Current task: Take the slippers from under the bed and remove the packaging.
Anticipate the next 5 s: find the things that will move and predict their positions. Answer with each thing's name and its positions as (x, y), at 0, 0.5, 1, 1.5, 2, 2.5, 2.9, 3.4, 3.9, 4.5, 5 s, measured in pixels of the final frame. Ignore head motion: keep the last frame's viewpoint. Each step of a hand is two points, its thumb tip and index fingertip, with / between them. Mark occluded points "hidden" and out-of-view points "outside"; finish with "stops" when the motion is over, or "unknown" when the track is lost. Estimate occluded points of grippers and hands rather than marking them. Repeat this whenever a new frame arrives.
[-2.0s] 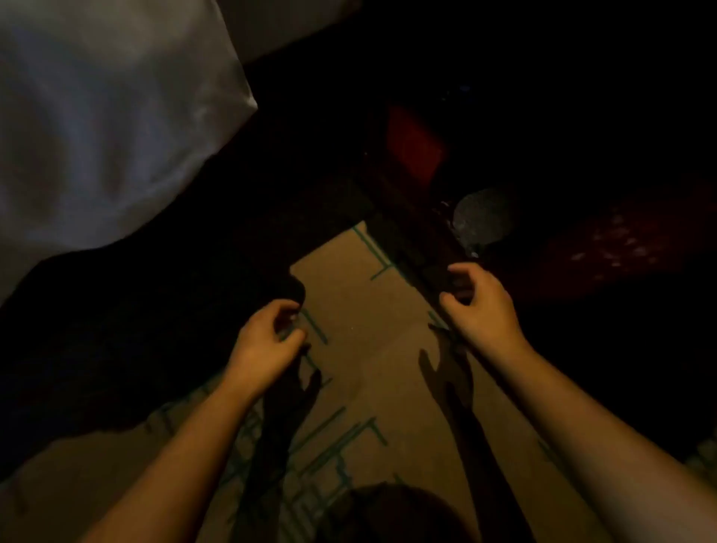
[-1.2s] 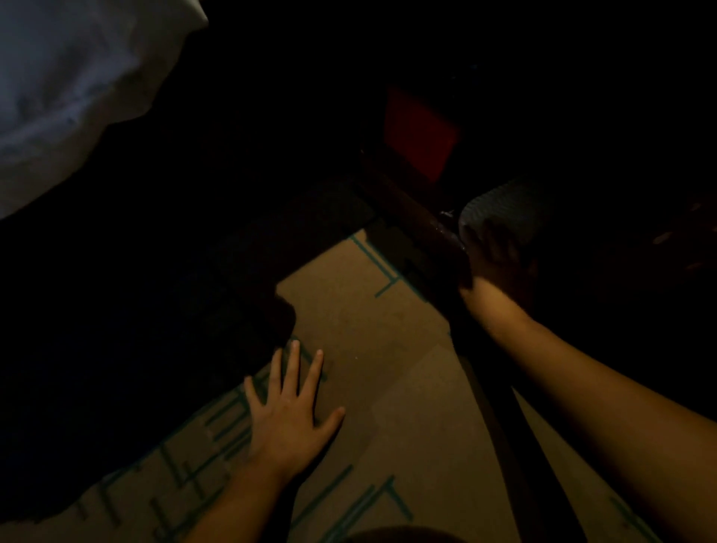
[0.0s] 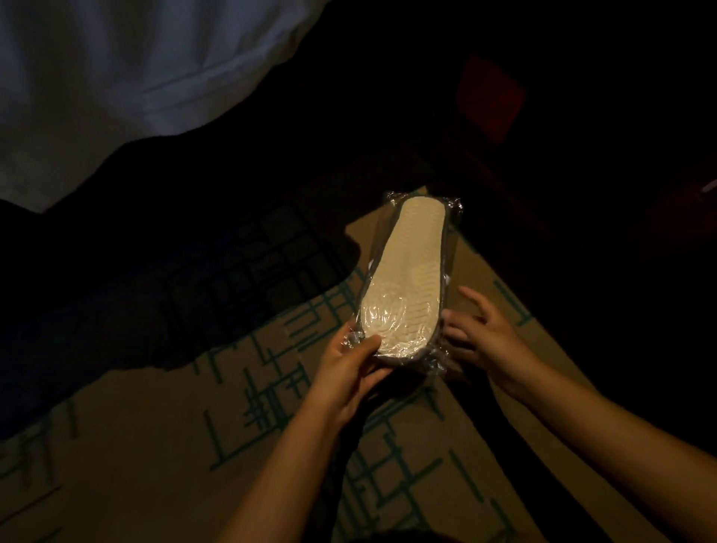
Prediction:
white disposable slipper: (408, 280) (405, 280) (387, 284) (414, 272) (413, 239) (393, 282) (391, 292) (384, 300) (371, 293) (373, 292) (384, 310)
clear plastic slipper wrapper: (409, 280) (409, 285) (392, 289) (414, 275) (413, 247) (396, 291) (396, 303) (387, 306) (368, 289) (359, 275) (359, 285)
left hand: (380, 337)/(368, 314) (415, 354)/(416, 319) (420, 360)/(425, 346) (404, 355)/(408, 351) (325, 337)/(331, 329) (376, 350)/(380, 349) (383, 352)/(384, 353) (399, 357)/(399, 356) (365, 316)/(364, 303) (384, 323)/(387, 317) (353, 303)/(359, 304)
right hand: (439, 313)/(456, 283) (414, 316)/(421, 293) (405, 323)/(408, 299) (426, 297)/(429, 280) (436, 285)/(437, 252) (423, 305)/(417, 282) (439, 368)/(425, 373) (424, 349)/(435, 334) (416, 346)/(419, 325) (425, 340)/(424, 313) (453, 365)/(449, 337)

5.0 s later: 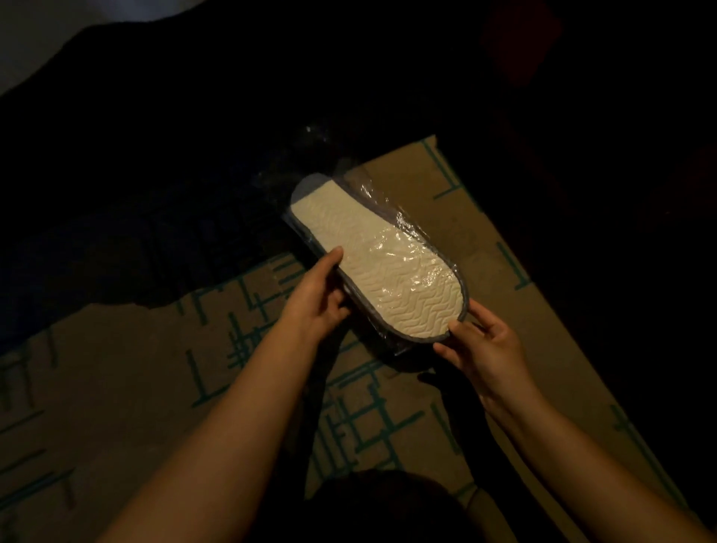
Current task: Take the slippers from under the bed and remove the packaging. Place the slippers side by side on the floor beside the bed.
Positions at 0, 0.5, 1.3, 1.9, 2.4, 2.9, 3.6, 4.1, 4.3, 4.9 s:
white disposable slipper: (379, 260) (381, 272) (372, 306) (358, 291) (361, 296) (361, 296) (356, 296) (307, 318) (299, 326) (314, 312)
white disposable slipper: hidden hidden hidden hidden hidden hidden (395, 308) (362, 300) (367, 297) (379, 286)
clear plastic slipper wrapper: (354, 230) (335, 218) (325, 217) (422, 243) (449, 200) (470, 183) (474, 191) stops
left hand: (346, 250)/(352, 253) (354, 271)/(350, 268) (318, 269)/(313, 261) (386, 298)/(383, 284) (396, 367)/(381, 305) (407, 369)/(381, 307) (416, 367)/(377, 305) (335, 383)/(314, 340) (310, 401)/(293, 366) (342, 387)/(321, 335)
right hand: (445, 321)/(444, 293) (436, 338)/(441, 315) (417, 378)/(421, 365) (462, 267)/(481, 249) (456, 274)/(463, 229) (468, 255)/(477, 233) (425, 325)/(396, 314) (407, 323)/(402, 301) (411, 316)/(406, 296) (424, 305)/(416, 283)

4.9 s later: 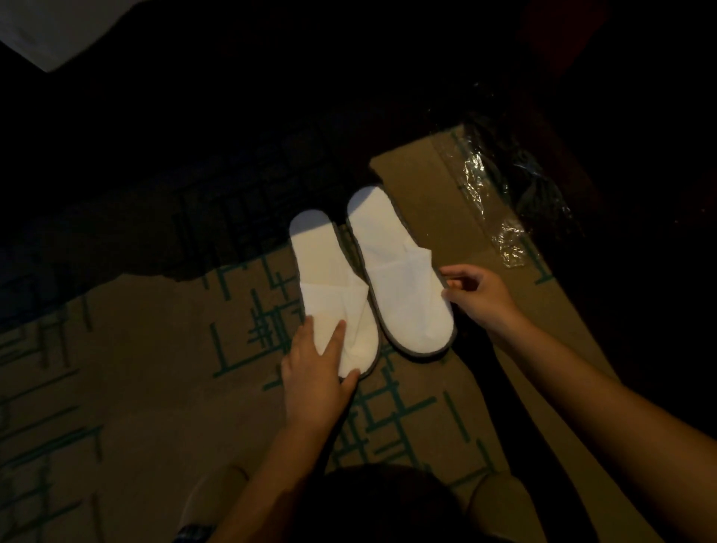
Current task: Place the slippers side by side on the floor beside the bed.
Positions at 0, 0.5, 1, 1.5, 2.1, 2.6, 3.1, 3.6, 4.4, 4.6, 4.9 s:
white disposable slipper: (334, 293) (351, 266) (357, 268) (360, 263) (381, 256) (399, 224) (392, 188) (391, 181) (387, 172) stops
white disposable slipper: (399, 272) (408, 239) (294, 277) (296, 290) (320, 282) (339, 252) (336, 216) (334, 212) (329, 200) stops
left hand: (357, 368)/(340, 317) (384, 288)/(367, 282) (283, 320)/(267, 305) (320, 349)/(283, 291) (356, 354)/(334, 290) (372, 324)/(353, 261) (374, 280)/(348, 223) (373, 279)/(355, 231) (367, 265)/(350, 221) (366, 263)/(347, 219) (337, 268)/(327, 250)
right hand: (443, 293)/(435, 272) (455, 273)/(450, 247) (371, 305)/(360, 259) (363, 342)/(347, 279) (393, 338)/(376, 272) (404, 303)/(394, 237) (406, 259)/(389, 200) (406, 255)/(389, 212) (406, 241)/(387, 202) (405, 242)/(389, 202) (414, 248)/(417, 224)

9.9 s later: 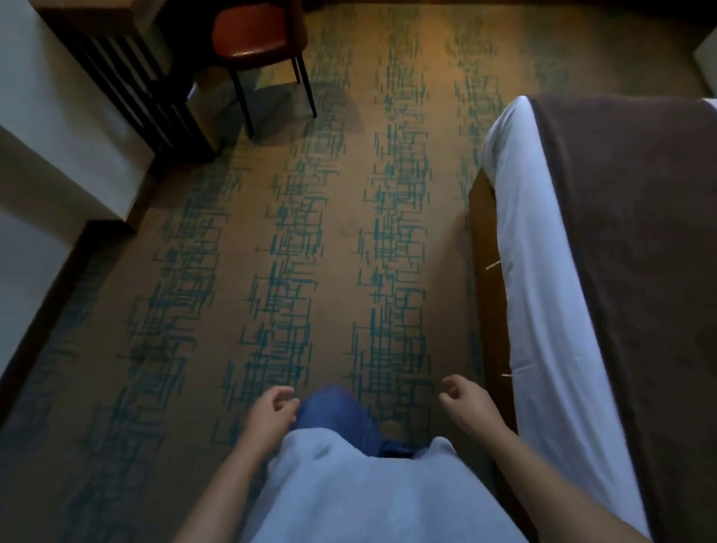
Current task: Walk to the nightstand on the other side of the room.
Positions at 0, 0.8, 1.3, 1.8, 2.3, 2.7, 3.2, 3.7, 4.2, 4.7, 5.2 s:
left hand: (291, 405)/(291, 396) (348, 103)/(351, 104) (375, 58)/(377, 60) outside outside outside outside outside outside outside outside
right hand: (440, 394)/(441, 381) (443, 186)/(444, 193) (477, 57)/(475, 64) (487, 40)/(487, 48) (546, 35)/(543, 44) outside (689, 3)/(684, 13) outside outside outside outside

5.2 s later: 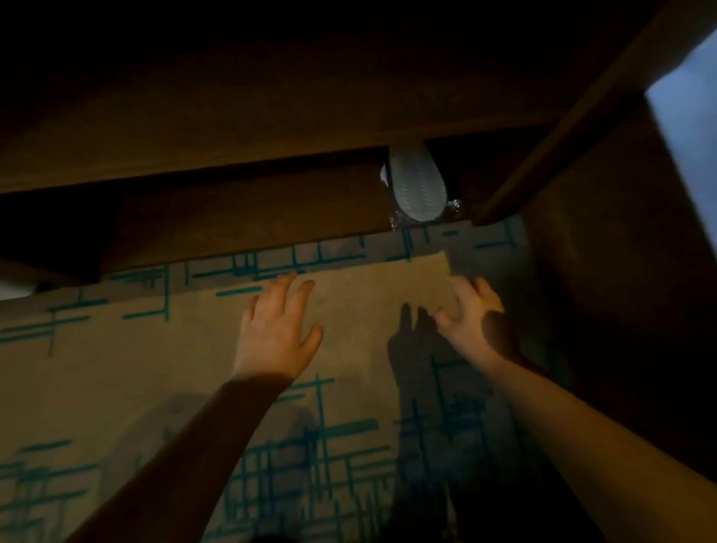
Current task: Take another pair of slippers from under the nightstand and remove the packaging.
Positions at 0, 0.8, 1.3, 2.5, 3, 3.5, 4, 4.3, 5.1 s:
plastic-wrapped pair of white slippers: (416, 179) (411, 173) (407, 197) (395, 309) (389, 300) (384, 298) (415, 277) (382, 293) (393, 297)
left hand: (320, 325)/(308, 281) (334, 342)/(316, 308) (335, 343)/(316, 308) (375, 369)/(356, 340) (352, 374)/(349, 351) (354, 376)/(361, 373) (343, 426)/(346, 424) (305, 354)/(314, 350) (374, 369)/(380, 373)
right hand: (435, 308)/(443, 278) (422, 239)/(417, 193) (428, 266)/(407, 235) (419, 350)/(420, 335) (410, 346)/(415, 321) (407, 347)/(413, 318) (430, 325)/(434, 306) (412, 341)/(418, 314) (398, 347)/(411, 325)

